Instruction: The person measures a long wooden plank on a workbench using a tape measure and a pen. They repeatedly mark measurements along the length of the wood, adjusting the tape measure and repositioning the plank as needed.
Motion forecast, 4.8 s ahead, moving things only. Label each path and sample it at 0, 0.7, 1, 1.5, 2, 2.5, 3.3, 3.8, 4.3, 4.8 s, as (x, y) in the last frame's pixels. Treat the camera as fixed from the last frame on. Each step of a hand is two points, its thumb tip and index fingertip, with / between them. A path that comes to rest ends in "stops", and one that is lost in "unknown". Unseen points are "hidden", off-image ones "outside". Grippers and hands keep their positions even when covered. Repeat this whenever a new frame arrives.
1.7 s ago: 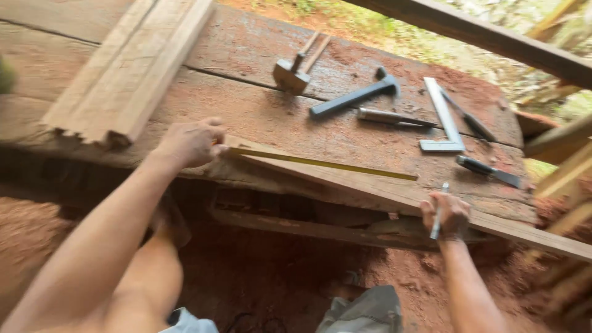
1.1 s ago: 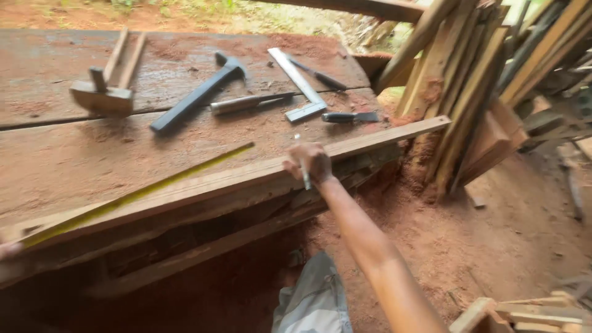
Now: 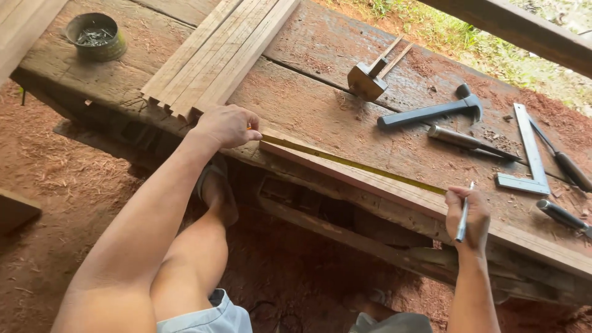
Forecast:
long wooden plank: (435, 205) (435, 205) (435, 205) (435, 205) (435, 205) (435, 205) (435, 205) (435, 205) (435, 205) (460, 217)
yellow tape measure: (342, 162) (333, 160) (334, 161) (336, 161) (339, 162) (321, 164) (304, 164) (303, 164) (308, 163) (330, 162)
silver pen: (464, 214) (426, 211) (424, 213) (425, 214) (429, 213) (461, 222) (441, 218) (443, 219) (478, 232) (499, 232)
left hand: (261, 139)/(254, 134) (275, 140)/(266, 135) (275, 141)/(266, 136) (277, 140)/(266, 136) (276, 142)/(266, 137) (265, 147)/(255, 139) (244, 146)/(235, 143) (243, 148)/(233, 142) (248, 147)/(240, 143) (265, 144)/(258, 137)
right hand: (451, 193)/(451, 191) (414, 191)/(416, 188) (412, 192)/(415, 189) (412, 193)/(416, 190) (416, 193)/(420, 186) (449, 198)/(446, 192) (421, 209)/(416, 207) (419, 208)/(418, 206) (472, 206)/(468, 201) (497, 212)/(495, 215)

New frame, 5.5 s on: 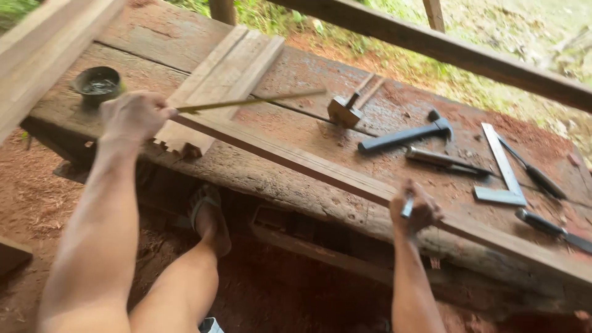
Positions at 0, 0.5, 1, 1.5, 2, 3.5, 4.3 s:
yellow tape measure: (242, 102) (335, 155) (342, 175) (342, 177) (343, 178) (347, 178) (323, 182)
silver pen: (408, 204) (396, 204) (418, 212) (418, 216) (417, 213) (463, 221) (449, 238)
left hand: (176, 116)/(168, 114) (268, 146)/(261, 148) (300, 162)/(291, 158) (301, 162)/(290, 157) (290, 152)/(286, 152) (285, 163)/(279, 165) (268, 166)/(257, 157)
right hand: (409, 177)/(401, 187) (392, 185)/(394, 189) (406, 194)/(414, 190) (403, 201)/(406, 199) (403, 198)/(405, 196) (444, 206)/(448, 192) (436, 218)/(431, 206)

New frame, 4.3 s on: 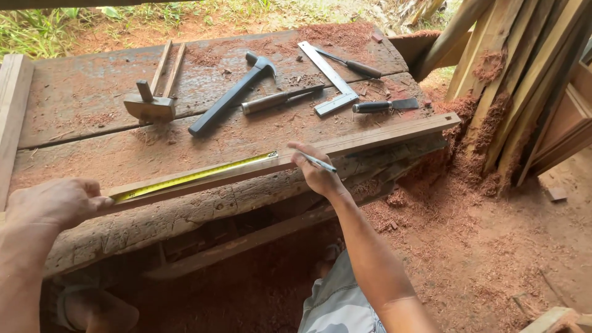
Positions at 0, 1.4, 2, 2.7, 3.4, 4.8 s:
long wooden plank: (222, 176) (222, 176) (227, 181) (172, 190) (158, 196) (158, 196)
yellow tape measure: (190, 179) (182, 185) (194, 169) (239, 168) (251, 168) (251, 167)
silver pen: (316, 162) (336, 150) (363, 149) (308, 178) (292, 291) (291, 294)
left hand: (109, 203)/(94, 200) (106, 202)/(92, 206) (117, 202)/(106, 203) (163, 183)/(152, 185) (183, 182)/(170, 181) (174, 175)/(167, 180)
right hand: (296, 153)/(290, 144) (332, 137)/(325, 132) (340, 164)/(355, 134) (286, 185)/(307, 157) (276, 300)/(279, 279) (278, 296)/(282, 280)

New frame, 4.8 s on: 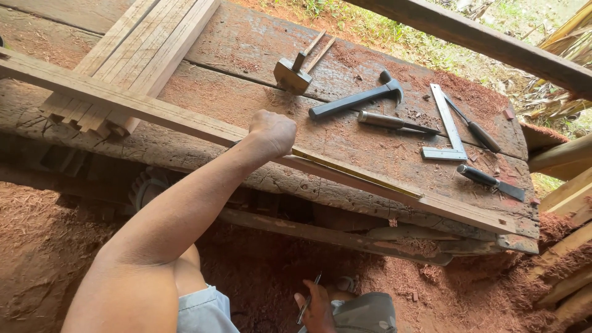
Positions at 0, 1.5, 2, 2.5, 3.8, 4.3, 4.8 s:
yellow tape measure: (352, 171) (332, 172) (332, 171) (332, 172) (439, 204) stops
silver pen: (309, 298) (448, 224) (445, 216) (444, 216) (333, 290) (330, 285) (327, 285)
left hand: (285, 144)/(278, 145) (275, 160)/(263, 150) (276, 160)/(265, 149) (276, 161)/(263, 150) (379, 180)/(372, 185) stops
right hand: (298, 293)/(306, 281) (428, 208)/(425, 205) (425, 203)/(421, 201) (427, 203)/(422, 200) (327, 270)/(335, 261) (327, 266)/(335, 259) (325, 265)/(330, 258)

